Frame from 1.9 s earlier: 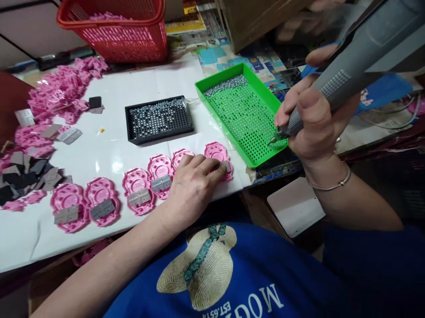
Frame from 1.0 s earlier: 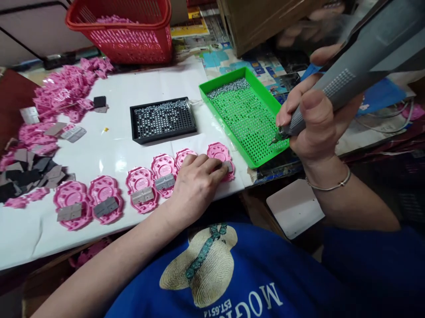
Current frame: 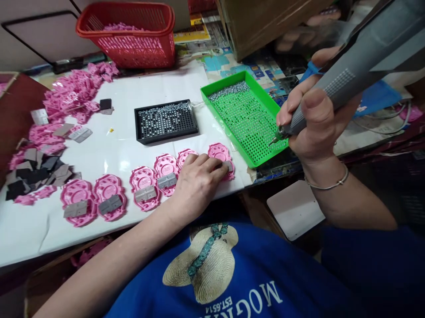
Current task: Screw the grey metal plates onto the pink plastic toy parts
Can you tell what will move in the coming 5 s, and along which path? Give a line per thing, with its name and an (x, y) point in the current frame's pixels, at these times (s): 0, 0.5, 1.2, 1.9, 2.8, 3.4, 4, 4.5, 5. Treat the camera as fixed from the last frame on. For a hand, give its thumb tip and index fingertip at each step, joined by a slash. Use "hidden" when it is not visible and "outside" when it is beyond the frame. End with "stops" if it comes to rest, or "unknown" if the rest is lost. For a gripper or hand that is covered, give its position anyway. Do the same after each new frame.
grey electric screwdriver: (359, 64) (280, 106) (256, 107) (259, 104) (363, 71) (350, 76) (287, 128) (281, 124) (288, 98)
pink toy part with grey plate: (221, 162) (221, 161) (221, 162) (221, 162) (230, 161) stops
left hand: (223, 171)/(228, 169) (225, 172)/(227, 168) (225, 172)/(226, 168) (224, 172)/(227, 170) (228, 172)/(234, 168) (226, 173)/(235, 169) (228, 173)/(227, 175) stops
right hand: (301, 94)/(319, 56) (263, 97)/(244, 75) (230, 125)/(232, 97) (230, 134)/(237, 115) (295, 105)/(312, 72) (293, 107)/(313, 75) (241, 149)/(247, 118) (235, 156)/(244, 112) (232, 156)/(237, 111)

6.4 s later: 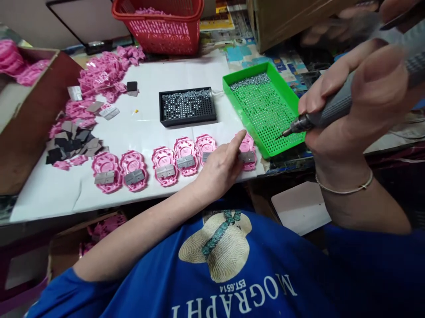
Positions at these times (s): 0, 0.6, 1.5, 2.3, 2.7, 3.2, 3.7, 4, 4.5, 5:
grey electric screwdriver: hidden (315, 84) hidden (417, 35) (413, 32) (323, 67) (300, 68) (293, 67) (305, 63) (321, 58)
left hand: (238, 160)/(246, 133) (238, 159)/(247, 135) (240, 159)/(247, 133) (237, 161)/(247, 125) (236, 161)/(246, 124) (237, 161)/(239, 121) (239, 160)/(242, 125) (242, 159)/(244, 125) (244, 158)/(247, 137) (239, 162)/(237, 119)

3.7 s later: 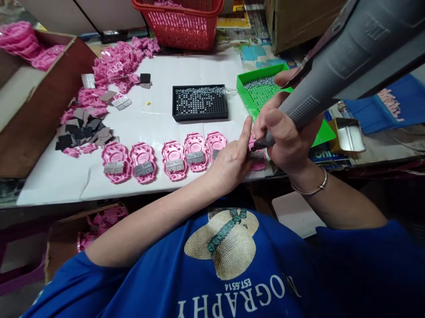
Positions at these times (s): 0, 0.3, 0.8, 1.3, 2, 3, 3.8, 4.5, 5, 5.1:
grey electric screwdriver: (335, 69) (329, 67) (345, 64) (365, 59) (346, 56) (392, 42) hidden hidden (338, 78) (329, 78)
left hand: (249, 159)/(256, 124) (253, 159)/(257, 125) (255, 158)/(259, 137) (248, 161)/(251, 118) (246, 157)/(257, 128) (249, 151)/(252, 150) (256, 154)/(248, 155) (257, 155)/(250, 149) (259, 180)/(267, 164) (259, 181)/(267, 165)
right hand: (262, 119)/(279, 77) (256, 121)/(270, 83) unknown

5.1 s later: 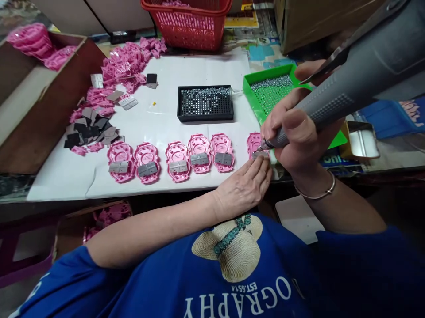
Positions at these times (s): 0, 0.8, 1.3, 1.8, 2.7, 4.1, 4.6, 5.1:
grey electric screwdriver: (349, 81) (334, 85) (396, 71) (402, 83) outside (383, 106) (383, 107) hidden
pink toy part with dark grey plate: (222, 153) (222, 153) (222, 153) (230, 154) (240, 153) (239, 156) (238, 156) (236, 157)
left hand: (264, 185)/(273, 169) (262, 183)/(271, 169) (243, 173)/(254, 160) (228, 165)/(231, 161) (224, 168)/(234, 163) (226, 171)/(235, 165) stops
right hand: (278, 119)/(300, 76) (264, 127)/(278, 107) (348, 77)/(369, 27) (351, 94)/(380, 42) (391, 76)/outside (359, 107)/(402, 71) (363, 103)/(402, 70) unknown

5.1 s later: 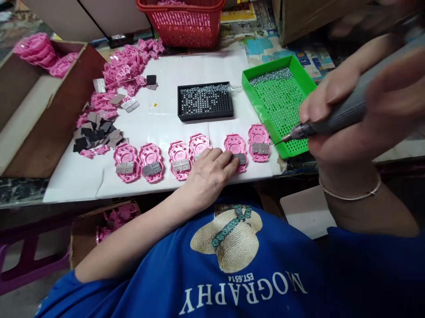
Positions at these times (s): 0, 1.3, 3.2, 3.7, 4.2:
grey electric screwdriver: hidden (315, 80) outside (357, 104) (317, 101)
left hand: (229, 165)/(235, 161) (233, 167)/(236, 162) (232, 168)/(243, 162) (237, 166)/(239, 166) (239, 166)/(239, 166)

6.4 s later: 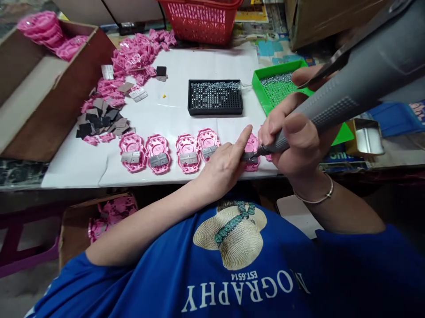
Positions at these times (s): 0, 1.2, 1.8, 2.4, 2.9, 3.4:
grey electric screwdriver: (349, 87) hidden outside outside outside (357, 77)
left hand: (242, 160)/(253, 126) (243, 159)/(249, 129) (247, 168)/(258, 160) (247, 170)/(254, 164) (247, 171)/(253, 163) (247, 174)/(251, 166)

